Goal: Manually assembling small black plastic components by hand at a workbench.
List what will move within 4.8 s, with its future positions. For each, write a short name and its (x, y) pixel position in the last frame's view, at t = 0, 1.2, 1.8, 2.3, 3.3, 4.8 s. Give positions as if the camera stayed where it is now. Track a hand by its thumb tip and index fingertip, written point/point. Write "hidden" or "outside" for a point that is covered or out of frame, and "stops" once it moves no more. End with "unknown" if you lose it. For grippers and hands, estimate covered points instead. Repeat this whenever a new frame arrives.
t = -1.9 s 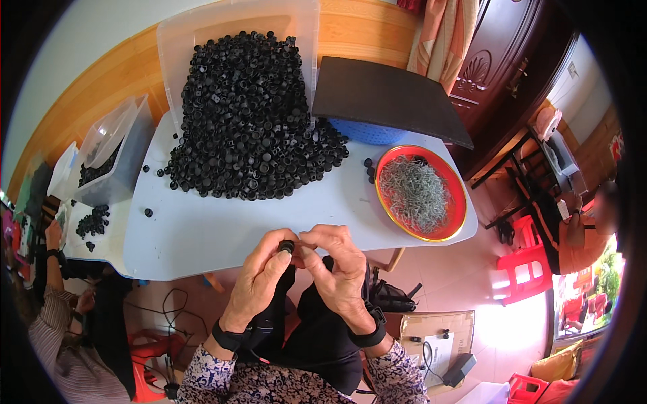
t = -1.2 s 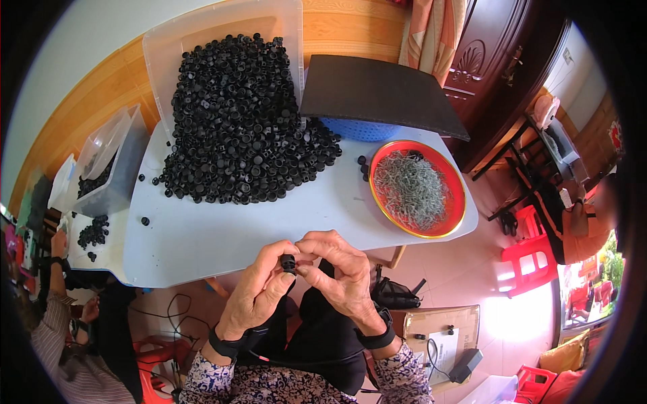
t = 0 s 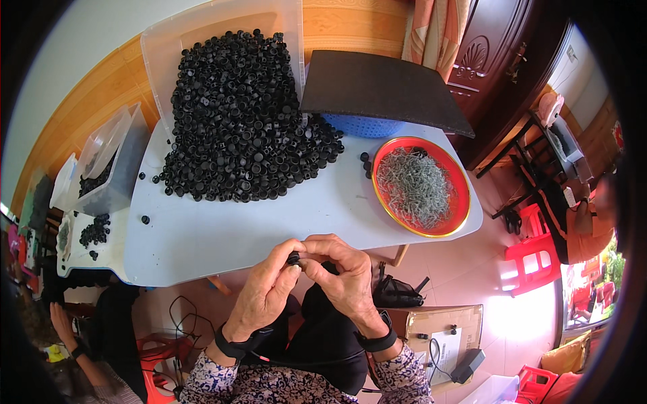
small black plastic cap: (293, 259) (294, 256) (294, 257) (293, 254) (298, 255) (310, 249)
left hand: (299, 268)/(301, 245) (297, 263)/(305, 244) (300, 265)/(304, 247) (296, 260)/(302, 247) (296, 264)/(305, 250) (304, 257)/(315, 243)
right hand: (303, 264)/(302, 248) (305, 259)/(301, 248) (305, 261)/(300, 247) (304, 257)/(300, 246) (313, 264)/(310, 248) (326, 259)/(318, 244)

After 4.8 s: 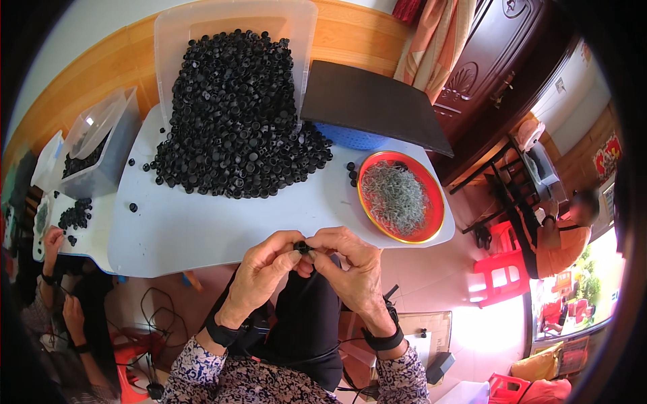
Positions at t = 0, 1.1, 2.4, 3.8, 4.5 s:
small black plastic cap: (301, 246) (301, 247) (284, 240) stops
left hand: (296, 254)/(306, 241) (300, 255)/(309, 241) (282, 247)/(289, 234) (275, 246)/(280, 234) (274, 247)/(279, 233)
right hand: (315, 257)/(310, 242) (317, 256)/(311, 246) (298, 254)/(294, 243) (291, 257)/(290, 245) (290, 254)/(289, 244)

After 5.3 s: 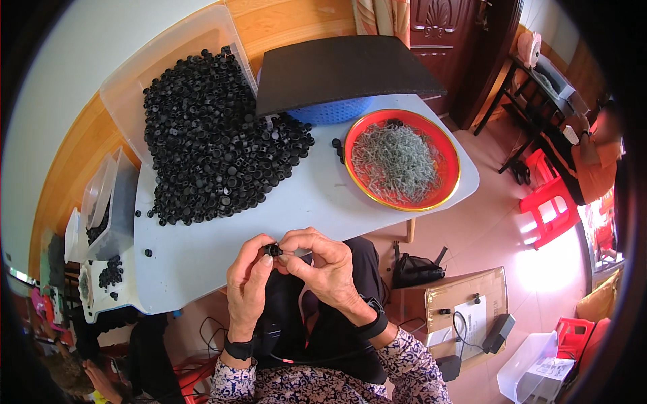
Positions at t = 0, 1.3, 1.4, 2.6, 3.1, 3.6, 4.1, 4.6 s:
right hand: (283, 262)/(283, 249) (292, 260)/(286, 246) (292, 260)/(287, 247) (292, 260)/(287, 247) (291, 258)/(287, 246) (295, 256)/(289, 246) (294, 257)/(289, 246) (292, 261)/(285, 249)

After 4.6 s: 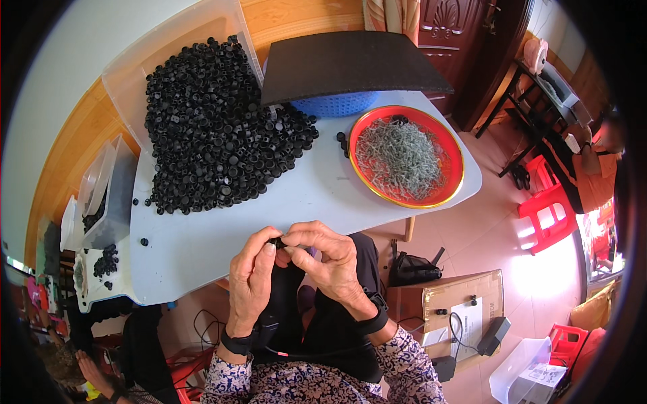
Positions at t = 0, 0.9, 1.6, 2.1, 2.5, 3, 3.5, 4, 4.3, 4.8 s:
small black plastic cap: (277, 242) (275, 242) (277, 242) (277, 238) (284, 236) (283, 257) (267, 272) (259, 273) (226, 275) (173, 272)
left hand: (270, 245)/(277, 231) (269, 243)/(277, 233) (267, 242)/(278, 233) (273, 244)/(280, 229) (277, 242)/(288, 227) (275, 252)/(297, 246) (255, 268)/(273, 259) (253, 278)/(267, 261) (229, 284)/(235, 260) (183, 278)/(186, 249)
right hand: (291, 254)/(286, 241) (292, 253)/(283, 242) (290, 251)/(287, 239) (292, 248)/(286, 234) (297, 241)/(290, 230) (294, 256)/(280, 247) (277, 276)/(267, 266) (272, 274)/(261, 263) (238, 276)/(222, 267) (177, 274)/(159, 272)

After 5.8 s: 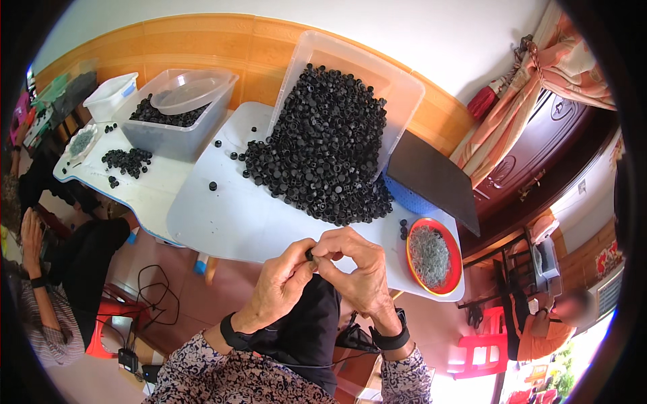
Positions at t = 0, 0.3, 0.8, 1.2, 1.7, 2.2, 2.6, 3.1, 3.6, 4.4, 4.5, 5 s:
small black plastic cap: (310, 255) (316, 252) (324, 258) (329, 263) (331, 265) (332, 264) (332, 263) (329, 262) (329, 265) stops
left hand: (313, 264)/(315, 247) (316, 259)/(322, 245) (324, 266)/(332, 257) (327, 270)/(338, 261) (329, 273)/(342, 263) (332, 273)/(337, 260) (332, 275)/(335, 258) (330, 272)/(337, 258) (328, 274)/(335, 258) (327, 273)/(334, 258) (327, 273)/(334, 258) (327, 278)/(335, 265)
right hand: (319, 262)/(318, 252) (328, 259)/(322, 246) (338, 264)/(329, 251) (341, 269)/(337, 254) (345, 271)/(339, 259) (346, 270)/(341, 260) (347, 271)/(342, 260) (343, 272)/(340, 261) stops

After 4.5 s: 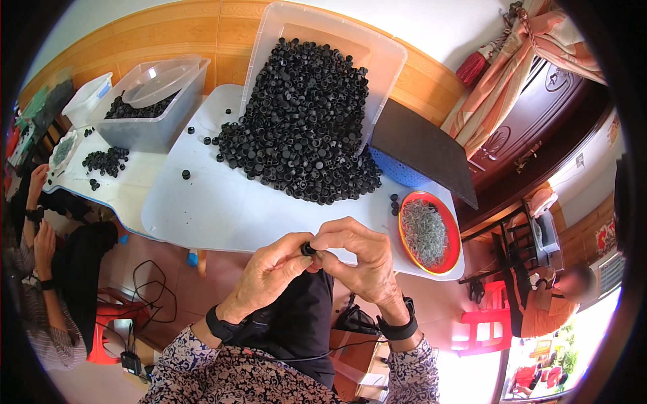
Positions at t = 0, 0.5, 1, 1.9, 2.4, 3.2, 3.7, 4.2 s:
small black plastic cap: (307, 249) (310, 252) (312, 256) (293, 254) (294, 252) (296, 250) stops
left hand: (308, 258)/(316, 241) (309, 264)/(317, 248) (310, 264)/(322, 252) (293, 263)/(301, 250) (294, 260)/(303, 246) (295, 259)/(305, 246) (298, 260)/(307, 247) (295, 255)/(307, 242)
right hand: (324, 257)/(317, 245) (325, 259)/(319, 249) (327, 259)/(320, 246) (305, 259)/(302, 248) (307, 257)/(303, 246) (312, 258)/(308, 247) (312, 258)/(309, 249) (311, 252)/(304, 241)

